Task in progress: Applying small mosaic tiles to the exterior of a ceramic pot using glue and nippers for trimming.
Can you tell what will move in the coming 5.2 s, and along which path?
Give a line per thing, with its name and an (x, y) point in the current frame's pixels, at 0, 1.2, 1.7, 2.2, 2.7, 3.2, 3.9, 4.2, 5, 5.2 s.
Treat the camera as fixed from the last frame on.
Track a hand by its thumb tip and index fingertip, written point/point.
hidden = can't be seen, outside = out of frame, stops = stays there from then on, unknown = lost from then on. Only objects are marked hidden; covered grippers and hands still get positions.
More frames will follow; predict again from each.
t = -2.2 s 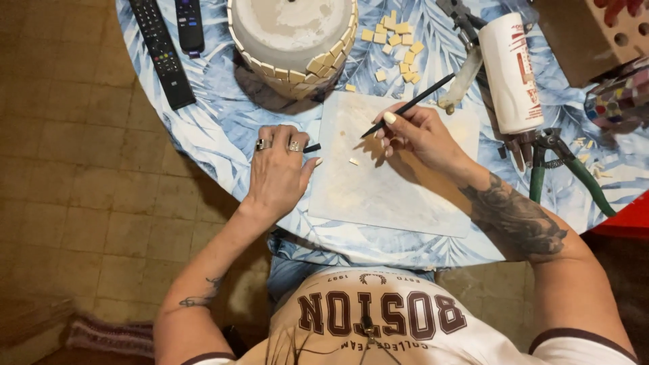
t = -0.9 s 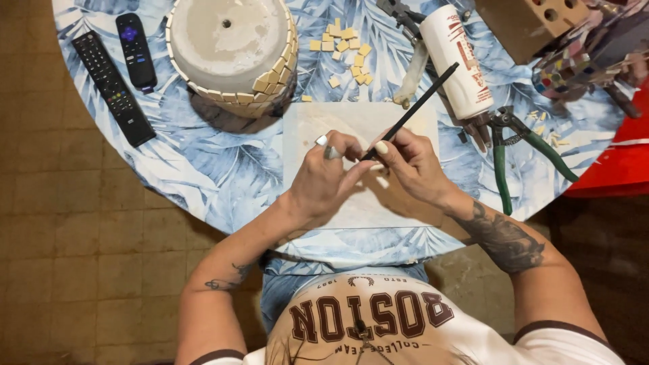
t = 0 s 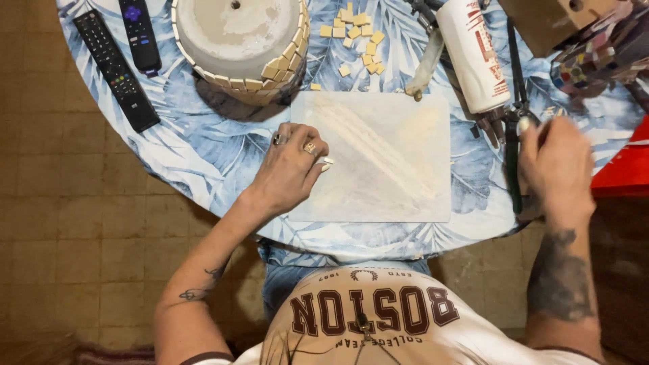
small cream mosaic tile piece: (329, 160) (383, 133) (390, 136) (384, 138) (381, 127) (379, 124) stops
green-handled tile nippers: (520, 147) (514, 156) (445, 143) (434, 142) (430, 134) (424, 135) stops
left hand: (322, 162)/(319, 156) (373, 131)/(376, 132) (379, 135)/(380, 134) (378, 138)/(380, 136) (375, 125)/(372, 135) (372, 124)/(365, 138) (370, 123)/(360, 145) (370, 124)/(360, 140) (368, 125)/(364, 138) (364, 119)/(366, 138)
right hand: (527, 125)/(538, 144) (510, 181)/(533, 147) (474, 160)/(453, 130) (460, 162)/(442, 126) (465, 154)/(441, 121) (456, 158)/(434, 123) (459, 150)/(432, 122) (457, 154)/(433, 126) (454, 149)/(431, 126) (445, 146)/(429, 120)

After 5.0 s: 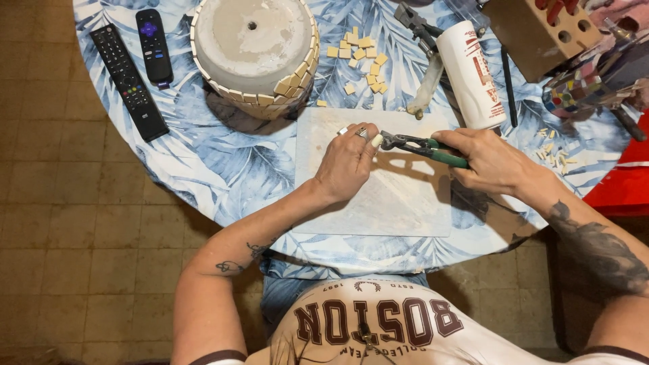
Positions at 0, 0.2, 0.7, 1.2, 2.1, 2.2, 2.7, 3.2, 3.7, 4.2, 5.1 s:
small cream mosaic tile piece: (382, 137) (382, 136) hidden hidden (361, 132) (364, 131) (365, 133) (371, 131) (373, 135) (379, 136) (380, 137)
green-handled tile nippers: (426, 147) (426, 146) (538, 150) (535, 165) stops
left hand: (375, 138)/(371, 151) (372, 132)/(372, 151) (377, 137)/(370, 154) (366, 131)/(365, 153) (353, 135)/(358, 153) (353, 134)/(359, 155) (353, 135)/(361, 155) (365, 141)/(375, 148) (373, 148)/(377, 128) (372, 143)/(374, 132) (367, 144)/(373, 141)
right hand: (455, 164)/(433, 141) (447, 160)/(431, 136) (512, 168)/(563, 155) (374, 221)/(375, 212) (368, 127)/(368, 144) (371, 126)/(367, 146) (375, 130)/(366, 142) (376, 123)/(376, 126) (377, 134)/(390, 127) (379, 134)/(379, 133) (385, 132)/(379, 157)

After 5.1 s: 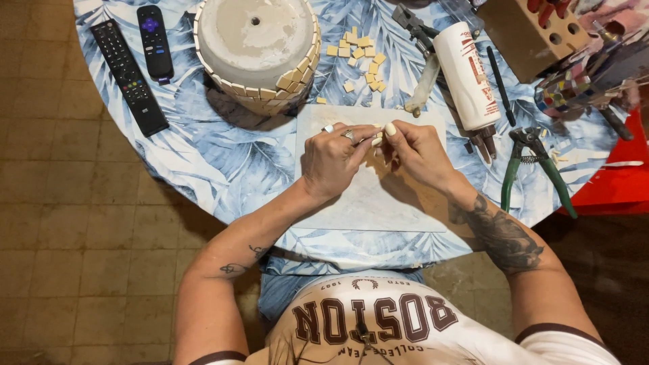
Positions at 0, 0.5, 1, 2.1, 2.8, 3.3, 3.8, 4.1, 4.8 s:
small cream mosaic tile piece: (383, 130) (385, 138) (337, 129) (407, 182) (430, 193) (405, 167) (400, 169) (396, 176) (398, 186)
left hand: (371, 136)/(376, 134) (375, 142)/(375, 133) (376, 223)/(370, 191) (379, 235)/(370, 192) (380, 237)/(373, 193) (395, 182)/(403, 157) (390, 184)/(401, 164) (388, 188)/(394, 173) (382, 215)/(379, 201)
right hand: (388, 125)/(381, 151) (386, 134)/(388, 154) (341, 134)/(350, 135) (408, 184)/(417, 187) (434, 199)/(442, 199) (410, 163)/(403, 189) (406, 164)/(399, 190) (400, 170)/(397, 196) (401, 187)/(406, 193)

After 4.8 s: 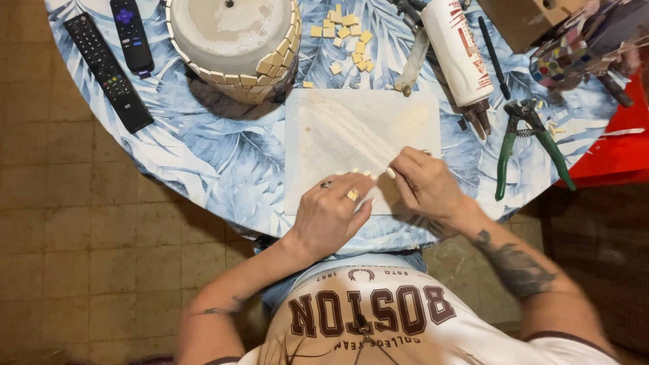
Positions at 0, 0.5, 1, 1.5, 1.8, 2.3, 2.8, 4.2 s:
small cream mosaic tile piece: (388, 168) (313, 122) (366, 156) (414, 190) (390, 156) (382, 153) stops
left hand: (373, 199)/(369, 185) (364, 225)/(362, 195) (366, 224)/(364, 193) (371, 223)/(368, 190) (387, 162)/(384, 150) (373, 153)/(378, 150) (377, 157)/(383, 144) (373, 163)/(379, 145)
right hand: (392, 170)/(397, 176) (316, 125)/(324, 129) (365, 159)/(373, 160) (427, 197)/(428, 198) (398, 154)/(388, 171) (392, 150)/(380, 166) (388, 144)/(378, 163) (389, 147)/(373, 163)

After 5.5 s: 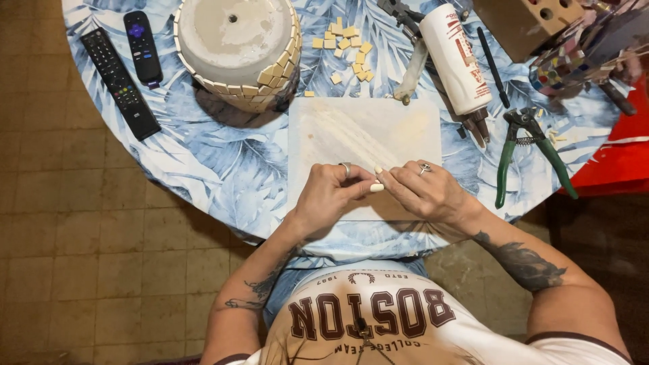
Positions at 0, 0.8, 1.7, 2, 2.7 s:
small cream mosaic tile piece: (377, 179) (378, 165) stops
white glue bottle with red label: (457, 64) (513, 43) (519, 92) (523, 91) (478, 54)
left hand: (377, 186)/(378, 184) (374, 169)/(367, 171) (380, 171)/(373, 168) stops
right hand: (391, 182)/(382, 174) (493, 68)/(488, 42) (449, 139)/(475, 89) (455, 137)/(486, 83) (437, 82)/(481, 60)

